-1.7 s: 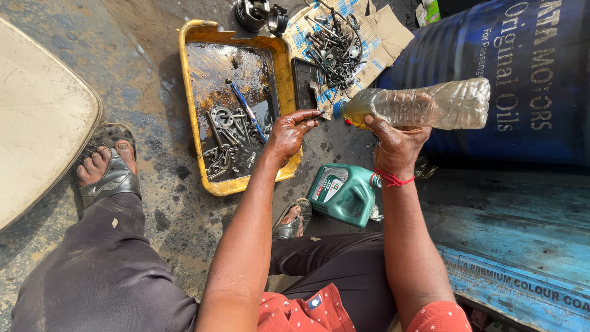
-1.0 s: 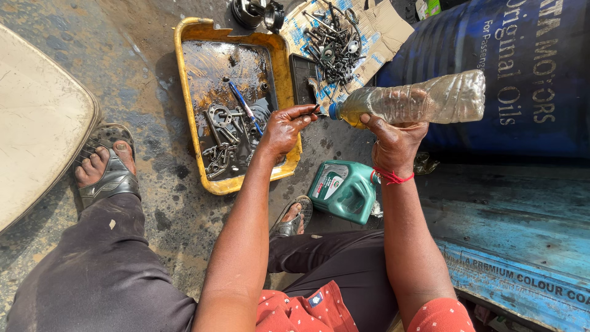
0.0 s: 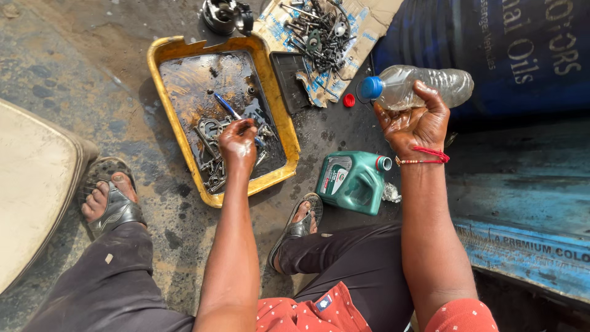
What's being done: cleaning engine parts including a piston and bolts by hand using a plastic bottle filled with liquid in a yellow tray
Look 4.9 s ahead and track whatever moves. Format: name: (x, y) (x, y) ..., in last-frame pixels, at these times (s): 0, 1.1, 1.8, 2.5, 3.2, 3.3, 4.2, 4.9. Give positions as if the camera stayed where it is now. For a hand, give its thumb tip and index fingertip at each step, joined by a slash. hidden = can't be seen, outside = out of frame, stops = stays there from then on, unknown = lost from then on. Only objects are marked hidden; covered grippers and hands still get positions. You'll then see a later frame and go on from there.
clear plastic bottle with blue cap: (419, 89) (397, 104) (332, 151) stops
blue and white toothbrush: (231, 110) (231, 110) (231, 110) (231, 110) (231, 110) (231, 110) (256, 164) (265, 170)
small blocky metal engine part: hidden hidden hidden hidden hidden hidden (235, 170) (236, 153)
left hand: (253, 129)/(252, 122) (239, 159)/(226, 153) (240, 181)/(229, 165) (248, 169)/(241, 164) (242, 169)/(237, 167) (241, 168)/(236, 167) (226, 161)/(230, 160) (228, 143)/(231, 143)
right hand: (421, 80)/(406, 71) (403, 91)/(379, 91) (352, 143)/(330, 155) (274, 155)/(267, 130) (263, 171)/(269, 157) (260, 175)/(263, 161) (273, 154)/(264, 150) (292, 173)/(283, 158)

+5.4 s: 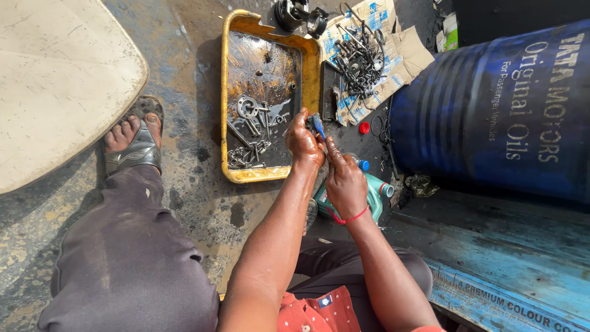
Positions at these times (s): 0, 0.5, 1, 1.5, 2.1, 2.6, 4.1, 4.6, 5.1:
blue and white toothbrush: (322, 133) (338, 135) (347, 134) (350, 120) (353, 122) (352, 128) (351, 127) (356, 134) (358, 123)
small blocky metal engine part: (311, 124) (322, 125) (320, 123) (325, 118) (321, 121) (321, 119) (323, 135) (315, 119) (328, 120)
left hand: (300, 110)/(310, 116) (312, 100)/(324, 108) (316, 101)/(327, 109) (316, 102)/(329, 105) (314, 101)/(330, 107) (314, 104)/(328, 105) (318, 125)/(334, 118) (303, 99)/(322, 106) (326, 104)/(335, 103)
right hand: (331, 166)/(327, 142) (337, 165)/(334, 141) (343, 168)/(340, 143) (339, 163)/(340, 142) (340, 165)/(340, 141) (338, 168)/(340, 148) (333, 163)/(334, 144) (347, 162)/(350, 146) (343, 162)/(345, 138)

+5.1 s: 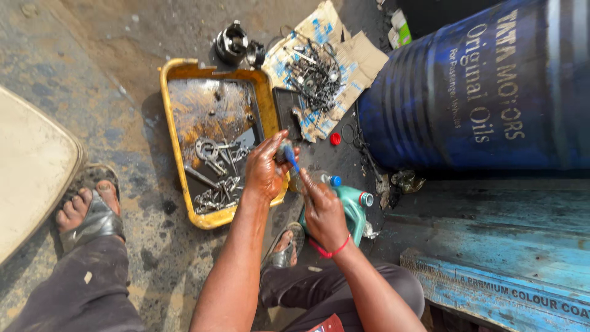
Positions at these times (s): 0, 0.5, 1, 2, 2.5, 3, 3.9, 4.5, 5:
clear plastic bottle with blue cap: (320, 179) (320, 179) (320, 179) (320, 179) (320, 179) (320, 179) (320, 179) (320, 179) (312, 190)
blue and white toothbrush: (294, 163) (291, 175) (283, 168) (290, 177) (277, 183) (292, 163) (282, 183) (229, 199) (229, 199)
small blocky metal engine part: (283, 152) (278, 157) (279, 154) (273, 167) (259, 158) (288, 167) (272, 163) (230, 154) (249, 161)
left hand: (277, 137)/(287, 134) (263, 136)/(272, 148) (256, 144)/(273, 144) (250, 139)/(272, 151) (239, 135)/(261, 143) (275, 135)/(288, 150) (255, 133)/(272, 151) (220, 149)/(226, 146) (246, 154)/(249, 153)
right hand: (304, 192)/(300, 169) (298, 204)/(297, 185) (297, 200)/(296, 177) (296, 198)/(295, 176) (287, 202)/(286, 181) (297, 187)/(298, 166) (298, 200)/(294, 181) (269, 196)/(271, 185) (308, 193)/(319, 189)

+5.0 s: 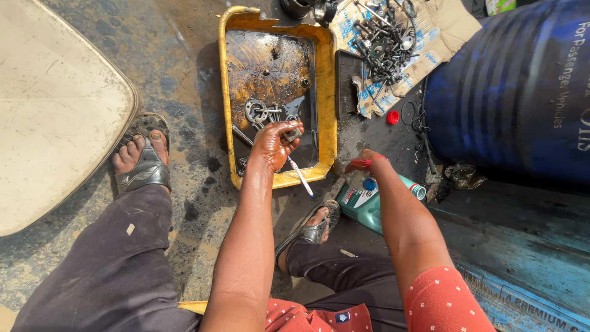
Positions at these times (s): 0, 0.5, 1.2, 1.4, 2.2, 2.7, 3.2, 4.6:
clear plastic bottle with blue cap: (358, 175) (405, 148) (443, 144) (435, 139) (439, 144) (438, 141) (439, 141) (447, 140)
small blocky metal engine part: (292, 132) (299, 131) (329, 133) (328, 139) (327, 139) (328, 134) (324, 132) (331, 134)
left hand: (290, 124)/(293, 123) (288, 114)/(299, 121) (325, 114)/(334, 110) (325, 124)/(331, 114) (325, 126)/(333, 118) (323, 119)/(333, 120) (308, 109)/(328, 123) (341, 144)/(341, 123)
right hand: (345, 172)/(357, 169) (419, 133)/(398, 133) (415, 135)/(438, 122) (401, 134)/(434, 116) (399, 138)/(435, 117) (401, 136)/(439, 116) (401, 137)/(439, 115) (406, 135)/(444, 114)

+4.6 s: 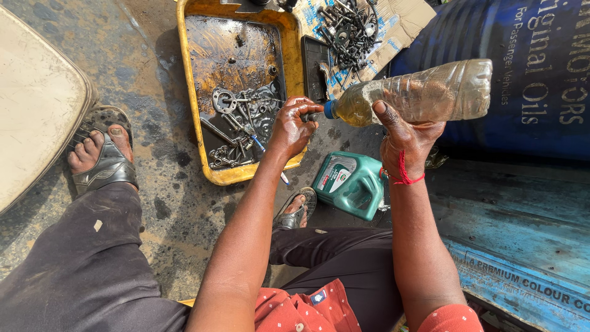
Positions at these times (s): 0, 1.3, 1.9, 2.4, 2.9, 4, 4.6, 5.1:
clear plastic bottle with blue cap: (412, 95) (446, 126) (454, 144) (437, 134) (433, 134) (349, 134) (339, 132) (340, 126)
small blocky metal engine part: (307, 116) (261, 83) (265, 83) (255, 85) (273, 69) hidden hidden hidden
left hand: (318, 125)/(317, 104) (257, 72)/(254, 70) (265, 68)/(261, 63) (249, 76)/(248, 75) (272, 66)/(267, 59) (251, 129)/(243, 120) (242, 158)/(225, 129) (236, 153)/(237, 137)
right hand: (378, 105)/(411, 83) (477, 113)/(459, 111) (480, 126)/(456, 115) (463, 120)/(435, 112) (459, 119)/(427, 116) (356, 121)/(348, 123) (357, 123)/(358, 134) (282, 147)/(272, 133)

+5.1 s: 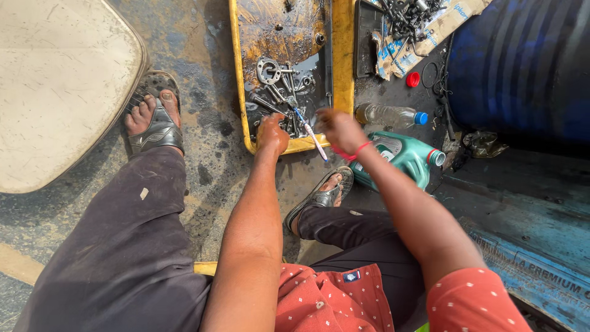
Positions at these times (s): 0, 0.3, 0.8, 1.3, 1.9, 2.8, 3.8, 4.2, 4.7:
blue and white toothbrush: (312, 135) (312, 135) (312, 135) (312, 135) (312, 135) hidden (302, 106) (303, 105) (336, 113)
handful of bolts and small metal parts: (291, 124) (291, 124) (294, 127) (290, 124) (292, 124) (282, 109) (275, 114) (284, 118) (293, 124)
left hand: (280, 133)/(283, 117) (276, 133)/(274, 107) (281, 132)/(278, 126) (290, 129)/(281, 122) (282, 108)/(284, 125) (271, 91)/(283, 90) (266, 94)/(281, 100) (275, 96)/(290, 100) (292, 99)/(305, 107)
right hand: (327, 131)/(318, 116) (300, 136)/(316, 108) (292, 136)/(302, 125) (296, 118)/(299, 120) (285, 133)/(293, 122) (297, 114)/(287, 101) (302, 120)/(311, 117) (301, 99)/(302, 100) (307, 97)/(310, 110)

